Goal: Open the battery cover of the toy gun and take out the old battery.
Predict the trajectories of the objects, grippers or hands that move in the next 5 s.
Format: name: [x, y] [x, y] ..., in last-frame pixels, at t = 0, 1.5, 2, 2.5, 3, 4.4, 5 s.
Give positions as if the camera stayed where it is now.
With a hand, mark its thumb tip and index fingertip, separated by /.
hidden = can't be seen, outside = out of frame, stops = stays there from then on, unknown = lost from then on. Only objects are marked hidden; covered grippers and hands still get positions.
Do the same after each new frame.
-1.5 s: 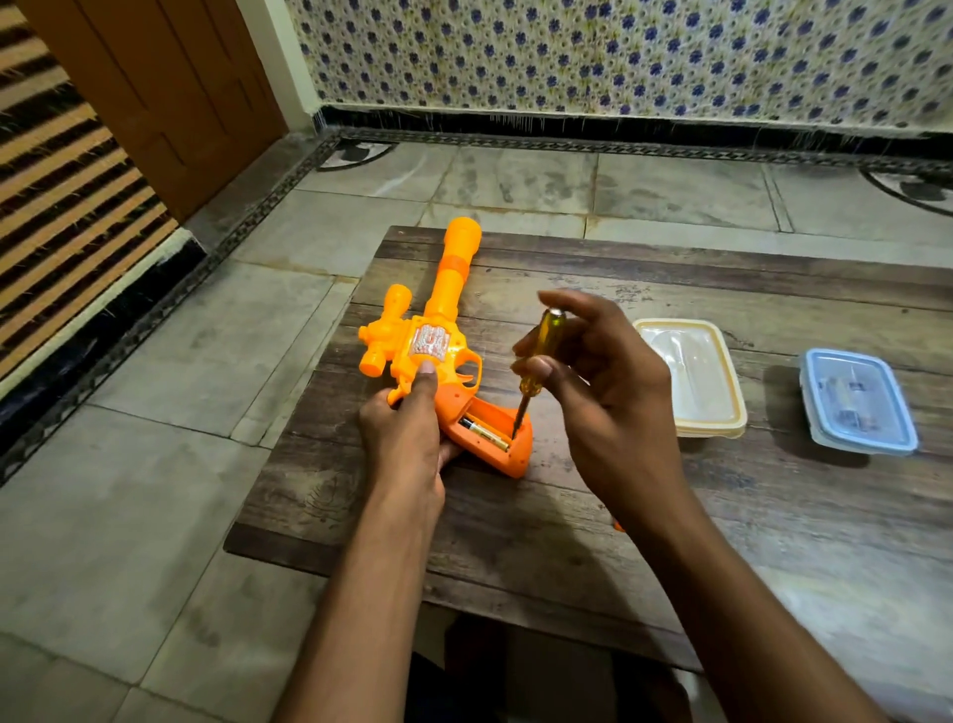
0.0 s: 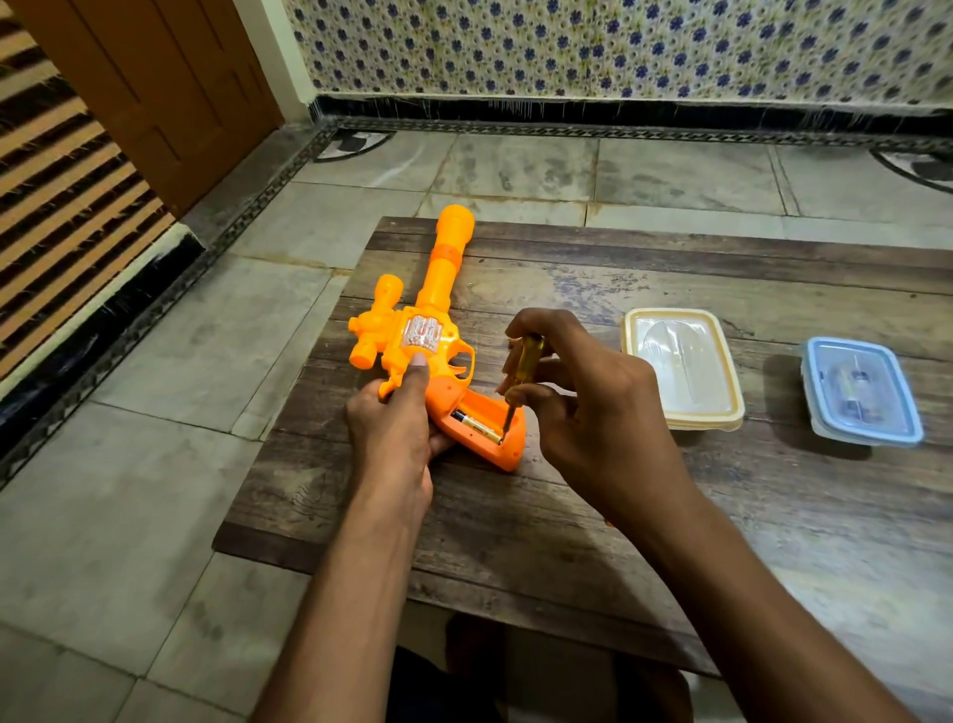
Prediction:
orange toy gun: [424, 337] [420, 336] [421, 336] [425, 328] [421, 323] [421, 303] [502, 293]
yellow screwdriver: [521, 380] [520, 356] [527, 362] [535, 353] [505, 319] [496, 289] [496, 289]
black and gold AA battery: [478, 428] [478, 428] [496, 367] [516, 361] hidden [532, 351] [532, 351]
left hand: [423, 353]/[425, 365] [423, 354]/[427, 364] [426, 356]/[426, 367] [429, 339]/[429, 369] [421, 341]/[424, 381] [449, 341]/[419, 330] [534, 350]/[486, 314]
right hand: [514, 387]/[511, 331] [506, 364]/[498, 306] [517, 374]/[516, 358] [536, 367]/[536, 357] [521, 339]/[509, 317] [478, 374]/[466, 389] [494, 387]/[465, 368]

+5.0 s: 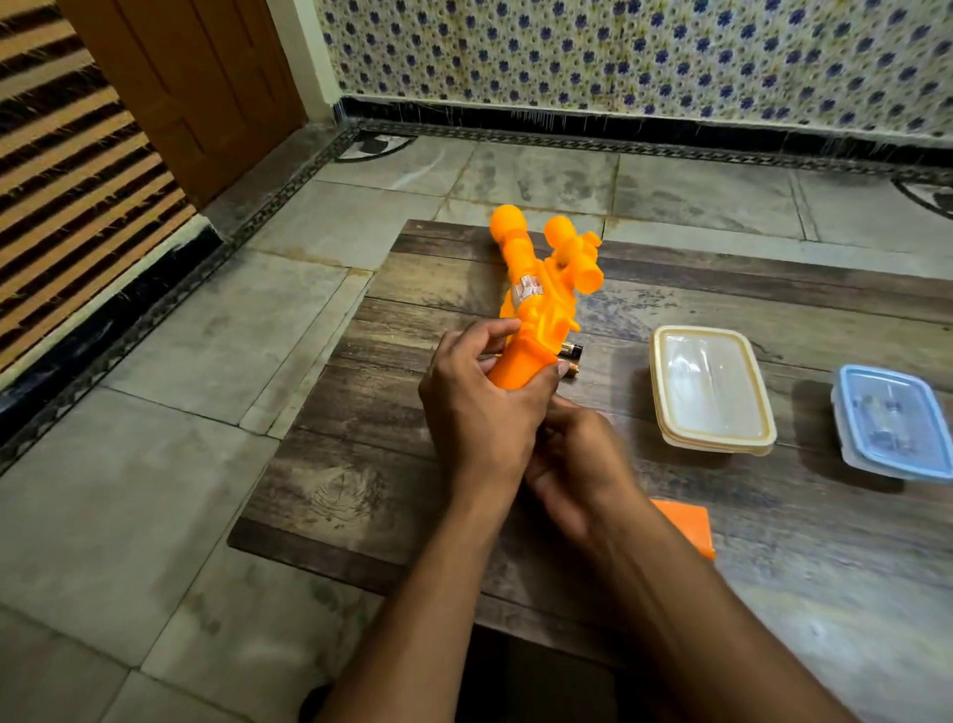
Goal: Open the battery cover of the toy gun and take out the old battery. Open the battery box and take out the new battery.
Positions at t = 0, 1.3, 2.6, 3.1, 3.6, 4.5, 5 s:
orange toy gun: [536, 303] [430, 331] [426, 356] stops
larger white plastic container: [710, 397] [710, 397] [710, 397] [710, 397] [690, 348] [622, 345] [617, 352]
translucent yellow lid: [712, 386] [712, 386] [712, 386] [712, 386] [696, 318] [632, 316] [627, 318]
left hand: [565, 362]/[518, 323] [450, 374]/[449, 390] [533, 388]/[535, 390] [640, 392]/[664, 377] [636, 328]/[628, 305] [581, 293]/[594, 267] [576, 295]/[586, 267]
right hand: [520, 397]/[492, 376] [545, 399]/[544, 386] [641, 370]/[652, 352] [720, 366]/[735, 355] [694, 362]/[717, 321] [638, 378]/[641, 332] [649, 376]/[649, 334]

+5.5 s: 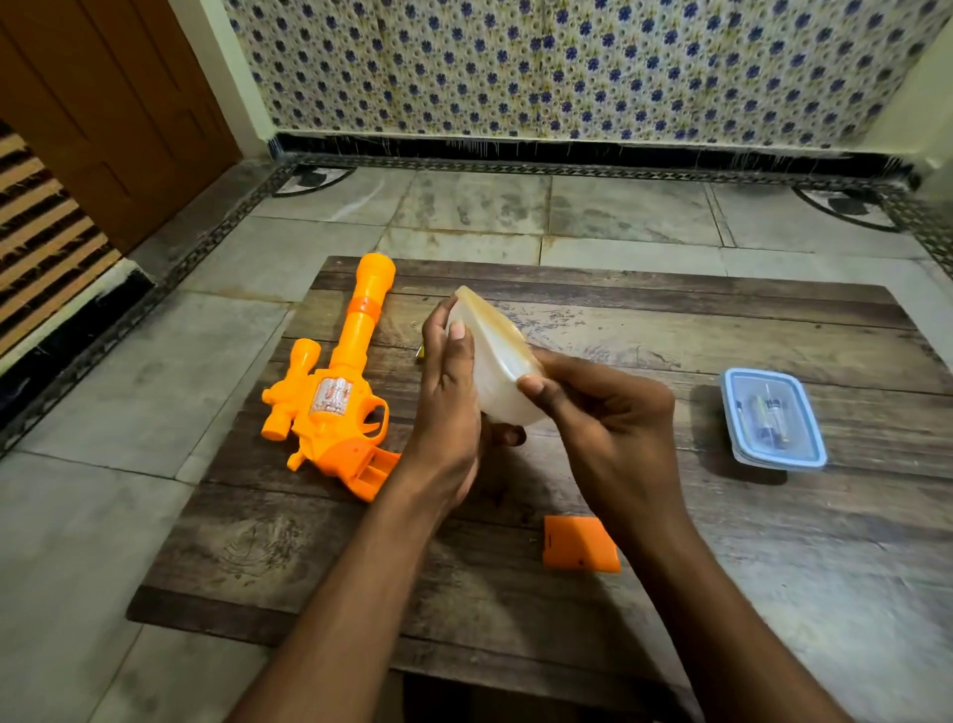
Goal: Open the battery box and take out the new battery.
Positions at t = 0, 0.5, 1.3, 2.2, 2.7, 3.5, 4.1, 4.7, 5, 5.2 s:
larger white plastic container: [496, 377] [478, 373] [530, 380] [654, 404] [635, 402] [629, 398] [619, 403] [621, 403] [628, 405] [633, 405]
translucent yellow lid: [499, 337] [487, 339] [647, 298] [686, 302] [664, 284] [582, 305] stops
left hand: [457, 320]/[469, 293] [442, 321]/[478, 326] [483, 325]/[541, 347] [588, 392]/[577, 399] [581, 383]/[569, 384] [577, 374]/[570, 373] [465, 380]/[502, 329] [486, 400]/[507, 373] [518, 394]/[511, 359] [528, 392]/[513, 356]
right hand: [529, 378]/[533, 344] [550, 386]/[533, 351] [684, 318]/[685, 333] [719, 326]/[720, 333] [684, 309]/[722, 261] [609, 318]/[609, 310] [621, 363]/[642, 344] [630, 400]/[649, 374] [638, 401]/[653, 368] [639, 400]/[654, 363]

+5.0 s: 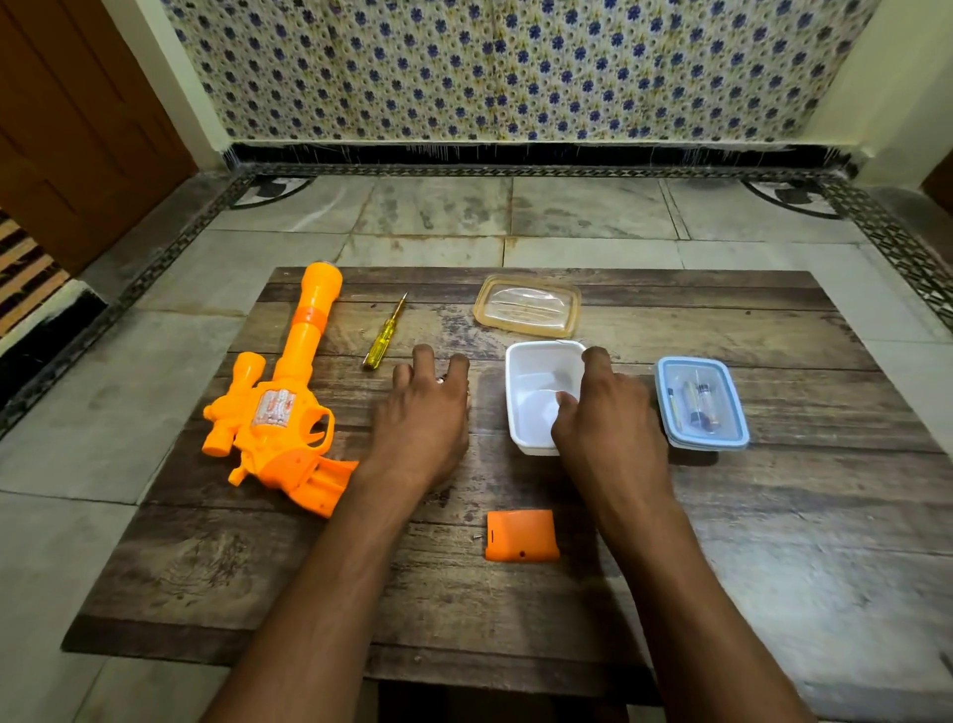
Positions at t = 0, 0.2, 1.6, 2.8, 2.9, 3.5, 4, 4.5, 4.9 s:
translucent yellow lid: [527, 307] [527, 307] [527, 307] [527, 307] [527, 307] [521, 303] [521, 306] [513, 282] [493, 314]
left hand: [462, 395]/[455, 360] [472, 392]/[457, 357] [564, 405]/[556, 381] [534, 392]/[543, 373] [520, 381]/[533, 362] [501, 366]/[500, 349] [502, 366]/[499, 346] [505, 353]/[500, 343] [451, 299]/[478, 310]
right hand: [573, 394]/[587, 361] [574, 393]/[588, 357] [579, 398]/[582, 429] [576, 397]/[573, 417] [575, 386]/[580, 402] [564, 307]/[544, 309] [570, 320]/[551, 330] [574, 301]/[553, 300] [549, 364]/[551, 362]

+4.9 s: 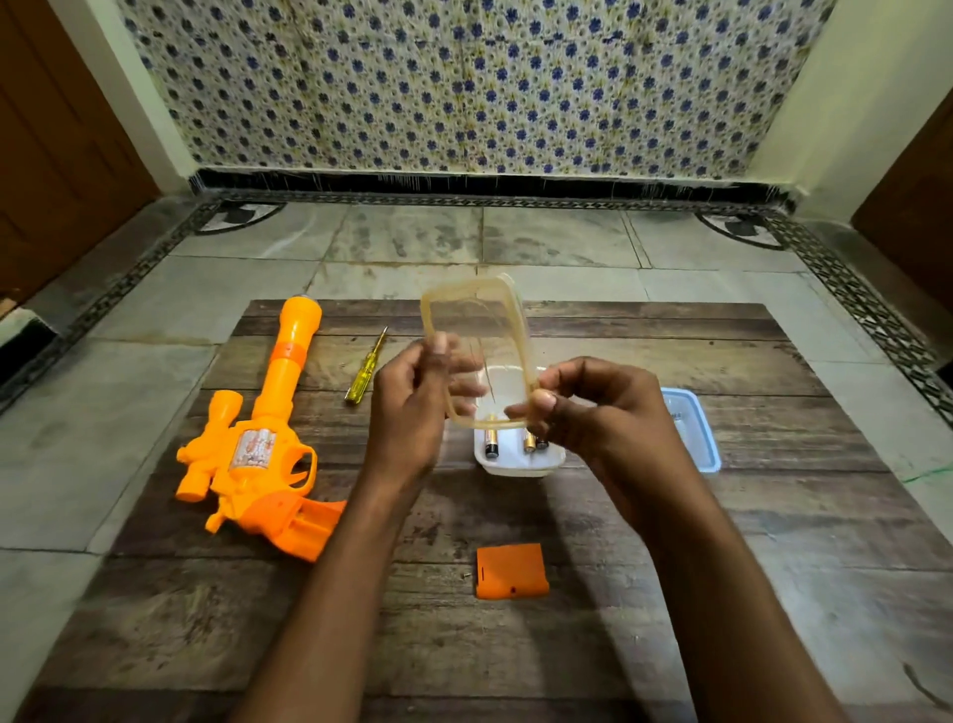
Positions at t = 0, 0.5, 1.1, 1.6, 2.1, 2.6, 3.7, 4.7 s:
larger white plastic container: [520, 428] [518, 431] [525, 427] [504, 420] [538, 429] [512, 408] [544, 389] [535, 384]
translucent yellow lid: [479, 352] [517, 406] [525, 416] [503, 409] [538, 419] [511, 396] [542, 376] [535, 373]
small white plastic container: [692, 438] [692, 438] [692, 438] [692, 438] [692, 438] [692, 438] [682, 421] [457, 401]
translucent blue lid: [692, 428] [692, 428] [692, 428] [692, 428] [692, 428] [692, 428] [686, 409] [468, 377]
left hand: [438, 337]/[465, 348] [478, 381]/[471, 431] [484, 390]/[481, 432] [458, 347]/[471, 412] [494, 357]/[506, 406] [483, 359]/[480, 376] [531, 422]/[506, 353] [435, 350]/[477, 363]
right hand: [536, 400]/[538, 399] [557, 403]/[565, 405] [562, 419]/[566, 449] [541, 394]/[529, 424] [581, 350]/[561, 414] [527, 397]/[529, 390] [616, 438]/[635, 399] [472, 414]/[486, 376]

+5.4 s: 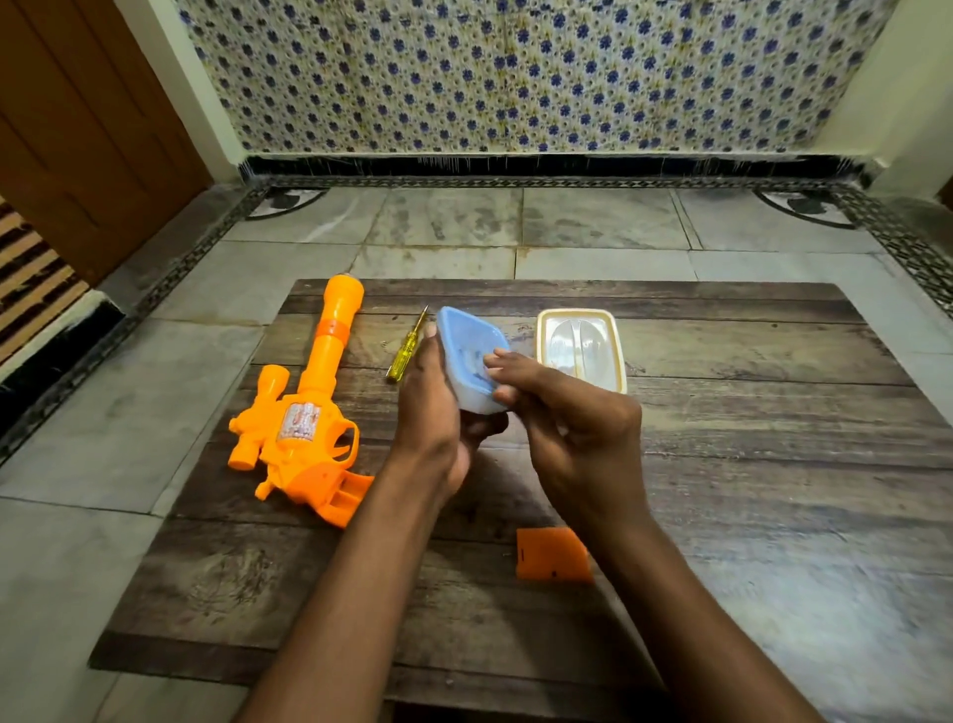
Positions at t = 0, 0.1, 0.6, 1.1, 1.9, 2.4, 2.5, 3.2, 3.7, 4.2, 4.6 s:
small white plastic container: [474, 379] [470, 377] [489, 382] [504, 382] [511, 392] [511, 377] [508, 375] [500, 408] [519, 390] [579, 397] [699, 393]
translucent blue lid: [475, 352] [471, 350] [493, 351] [628, 337] [689, 421] [723, 432] stops
bunch of three AA batteries: [476, 364] [468, 360] [489, 360] [503, 382] [511, 391] [514, 376] [510, 375] [489, 403] [475, 422] [491, 437] hidden
left hand: [432, 328]/[487, 340] [432, 329]/[489, 341] [460, 328]/[513, 356] [480, 342]/[524, 365] [485, 351]/[522, 364] [475, 355]/[501, 348] [473, 353]/[486, 345] [487, 367]/[528, 381] [484, 376]/[514, 380] [492, 398]/[511, 397] [496, 404]/[519, 405]
right hand: [508, 393]/[502, 366] [505, 404]/[502, 367] [562, 377]/[530, 356] [685, 337]/[697, 313] [699, 383]/[699, 364] [631, 350]/[635, 340] [575, 374]/[584, 339] [514, 456]/[490, 349] [523, 442]/[498, 326] [584, 448]/[600, 382] [696, 445]/[711, 384]

